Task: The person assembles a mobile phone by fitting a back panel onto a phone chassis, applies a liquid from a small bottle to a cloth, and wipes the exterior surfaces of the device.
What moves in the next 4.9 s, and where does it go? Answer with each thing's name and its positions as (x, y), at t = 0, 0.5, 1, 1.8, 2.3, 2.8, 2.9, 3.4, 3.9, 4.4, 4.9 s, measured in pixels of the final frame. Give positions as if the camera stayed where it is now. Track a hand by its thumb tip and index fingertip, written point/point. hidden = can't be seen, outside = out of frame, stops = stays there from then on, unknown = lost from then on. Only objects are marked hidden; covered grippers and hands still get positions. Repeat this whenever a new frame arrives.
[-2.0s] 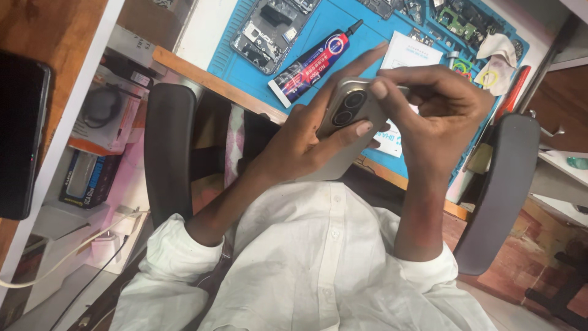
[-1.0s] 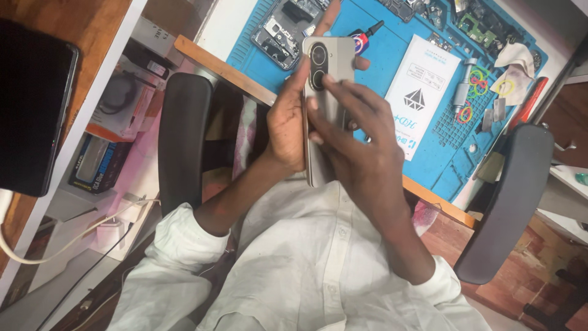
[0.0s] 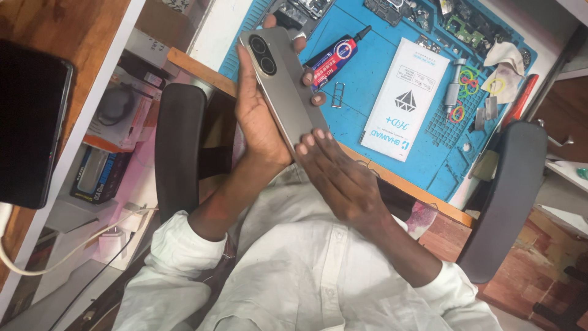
silver smartphone: (287, 97) (293, 77) (319, 103) (330, 117) (286, 90) (278, 86) (285, 89) (308, 100) (316, 108) stops
clear printed screen film: hidden (293, 77) (319, 103) (332, 117) (318, 177) (450, 191) (451, 135) (407, 101) (402, 103) (401, 103) (406, 102)
left hand: (234, 56)/(268, 20) (283, 62)/(297, 27) (314, 82)/(346, 93) (299, 65)/(359, 90) (234, 34)/(321, 60) (223, 32)/(317, 53) (231, 33)/(326, 59) (264, 43)/(353, 69) (274, 52)/(353, 62) (273, 54)/(351, 61) (274, 50)/(353, 73)
right hand: (310, 159)/(306, 142) (359, 132)/(351, 106) (385, 98)/(409, 57) (353, 88)/(351, 80) (364, 229)/(359, 216) (517, 122)/(524, 122) (508, 79)/(513, 78) (439, 64)/(447, 57) (418, 77)/(428, 53) (389, 101)/(418, 59) (395, 107)/(474, 42)

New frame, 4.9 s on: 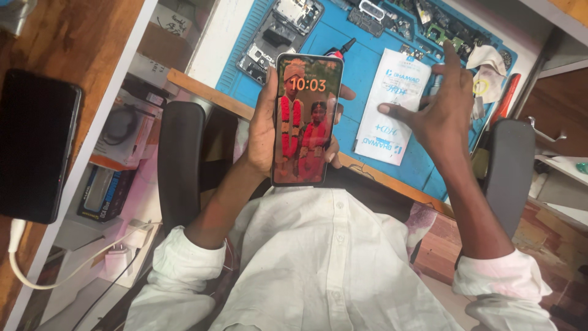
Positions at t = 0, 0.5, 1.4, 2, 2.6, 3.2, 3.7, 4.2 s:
silver smartphone: (305, 120) (303, 117) (310, 104) (333, 108) (329, 120) (338, 121) stops
clear printed screen film: (394, 108) (533, 99) hidden hidden hidden hidden hidden hidden
white screen protector sleeve: (393, 108) (534, 98) hidden hidden hidden hidden hidden hidden
left hand: (263, 69)/(337, 84) (261, 63)/(344, 84) (264, 34)/(360, 62) (300, 49)/(379, 79) (305, 58)/(378, 90) (312, 60)/(383, 78) (312, 62)/(389, 88) (315, 65)/(394, 98)
right hand: (383, 113)/(451, 49) (485, 99)/(514, 76) (480, 125)/(483, 130) (579, 117)/outside (356, 122)/(371, 54) (398, 124)/(394, 77) (402, 136)/(383, 88) (401, 137)/(385, 88)

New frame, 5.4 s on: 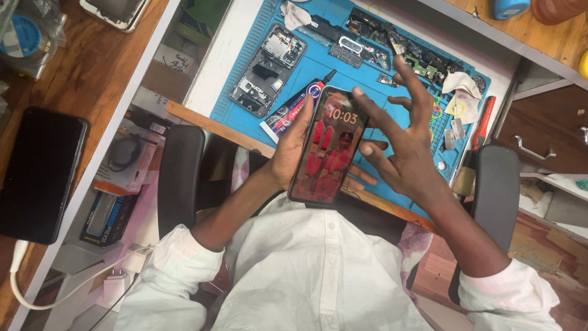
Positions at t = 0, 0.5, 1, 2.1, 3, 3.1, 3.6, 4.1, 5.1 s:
silver smartphone: (329, 147) (332, 149) (319, 131) (314, 124) (317, 128) (318, 127) (321, 131) (330, 139) (329, 140)
left hand: (303, 97)/(370, 125) (308, 99)/(375, 129) (281, 84)/(360, 98) (273, 83)/(342, 83) (276, 88)/(347, 90) (277, 86)/(347, 88) (283, 88)/(354, 96) (299, 97)/(359, 99) (296, 94)/(361, 96)
right hand: (357, 141)/(355, 101) (373, 111)/(363, 100) (325, 199)/(362, 80) (337, 178)/(339, 149) (339, 218)/(329, 177) (337, 219)/(328, 179) (353, 192)/(339, 149) (375, 149)/(360, 113) (371, 170)/(360, 136)

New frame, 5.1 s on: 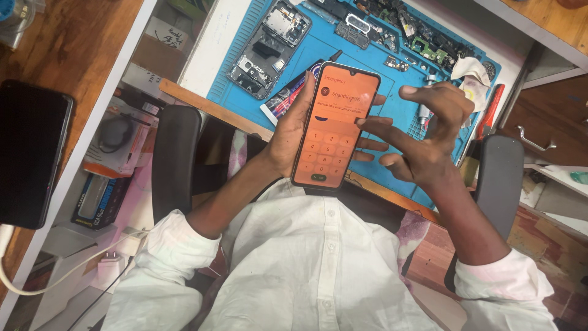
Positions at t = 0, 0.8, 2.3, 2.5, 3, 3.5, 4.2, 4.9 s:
left hand: (302, 75)/(372, 81) (296, 69)/(370, 84) (297, 72)/(364, 78) (296, 70)/(366, 83) (293, 69)/(367, 87) (292, 67)/(359, 77) (292, 70)/(367, 86) (312, 77)/(368, 91)
right hand: (379, 161)/(368, 124) (385, 163)/(368, 120) (345, 184)/(328, 136) (357, 192)/(341, 145) (387, 137)/(377, 102) (357, 146)/(354, 113) (539, 41)/(526, 41) (417, 105)/(427, 87)

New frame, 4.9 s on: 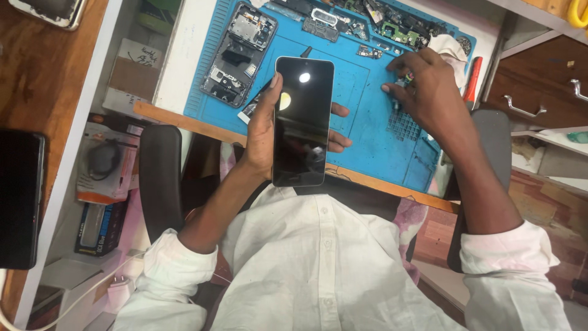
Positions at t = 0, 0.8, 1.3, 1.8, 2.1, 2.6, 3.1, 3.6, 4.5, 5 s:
silver smartphone: (302, 122) (211, 83) (198, 80) (268, 116) (291, 127) (278, 125) (270, 123) stops
small white cloth: hidden outside outside (325, 49) (337, 83) (333, 83) (320, 85) (316, 92) (320, 96) (320, 95)
reddish plastic bottle: hidden outside outside outside outside outside outside (416, 32) (410, 32) (419, 38)
left hand: (269, 77)/(328, 82) (133, 52)/(217, 40) (132, 48)/(205, 33) (221, 69)/(299, 66) (251, 79)/(320, 80) (223, 72)/(314, 66) (213, 72)/(297, 57) (210, 78)/(291, 69) (212, 77)/(295, 75) (213, 77)/(295, 77)
right hand: (385, 88)/(392, 69) (274, 4)/outside outside (331, 60)/(329, 36) (337, 88)/(343, 38) outside (481, 2)/outside (405, 38)/(407, 33) (392, 36)/(405, 44) (389, 51)/(408, 47)

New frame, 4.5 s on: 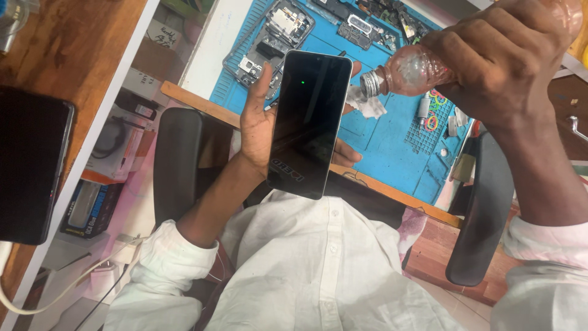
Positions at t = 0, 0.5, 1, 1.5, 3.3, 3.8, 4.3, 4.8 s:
silver smartphone: (309, 124) (309, 123) (308, 124) (310, 124) (311, 122) (313, 123) (292, 105) (297, 113)
small white cloth: (366, 102) (367, 101) (363, 100) (366, 103) (365, 98) (379, 91) (306, 116) (323, 151)
reddish plastic bottle: (478, 52) (488, 59) (487, 61) (484, 57) hidden hidden hidden hidden
left hand: (255, 66)/(341, 77) (256, 66)/(341, 79) (255, 63)/(343, 69) (258, 63)/(346, 70) (272, 67)/(349, 64) (299, 86)/(350, 69) (292, 76)/(304, 70) (315, 110)/(306, 75)
right hand: (444, 51)/(458, 61) (440, 66)/(461, 65) (454, 61)/(463, 68) (434, 55)/(455, 58) (542, 9)/outside (392, 91)/(391, 82) (324, 154)/(320, 131) (328, 158)/(338, 146)

